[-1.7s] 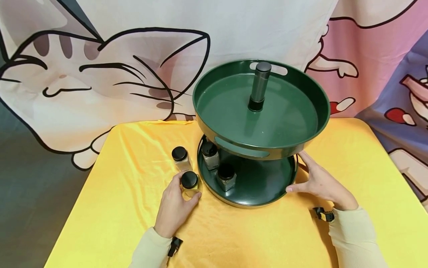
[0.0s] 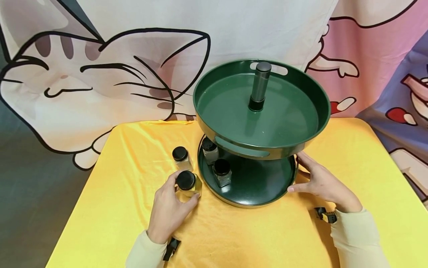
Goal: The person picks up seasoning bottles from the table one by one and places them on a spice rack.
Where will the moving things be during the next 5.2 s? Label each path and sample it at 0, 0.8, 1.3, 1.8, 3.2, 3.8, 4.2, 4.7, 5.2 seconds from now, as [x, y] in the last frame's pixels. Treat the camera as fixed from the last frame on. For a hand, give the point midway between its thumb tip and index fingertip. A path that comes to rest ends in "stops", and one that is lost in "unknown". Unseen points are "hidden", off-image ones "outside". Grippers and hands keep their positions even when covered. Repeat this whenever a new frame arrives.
black-lidded jar of yellow seasoning: [188, 185] [197, 186] [215, 190] [231, 188] [252, 183] [252, 181] [251, 180] [247, 181] [247, 181]
left hand: [190, 184] [200, 186] [216, 190] [233, 188] [252, 181] [251, 179] [251, 178] [240, 178] [199, 159]

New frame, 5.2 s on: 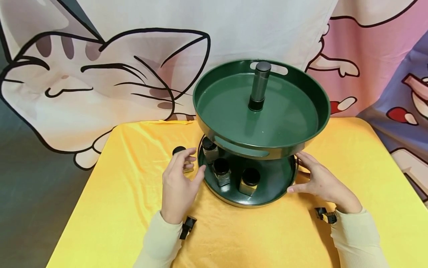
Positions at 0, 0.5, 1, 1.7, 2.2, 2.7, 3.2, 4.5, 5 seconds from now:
black-lidded jar of beige seasoning: [180, 153] [180, 153] [183, 158] [181, 159] [179, 160] [174, 158] [174, 158] [197, 169] [218, 173]
green rotating spice rack tray: [249, 166] [249, 166] [249, 166] [248, 166] [249, 170] [249, 171] [249, 171] [271, 177] [271, 177]
left hand: [199, 158] [180, 151] [181, 153] [182, 156] [180, 157] [175, 156] [175, 157] [201, 171] [223, 176]
right hand: [290, 169] [291, 168] [293, 163] [299, 160] [297, 162] [292, 164] [291, 167] stops

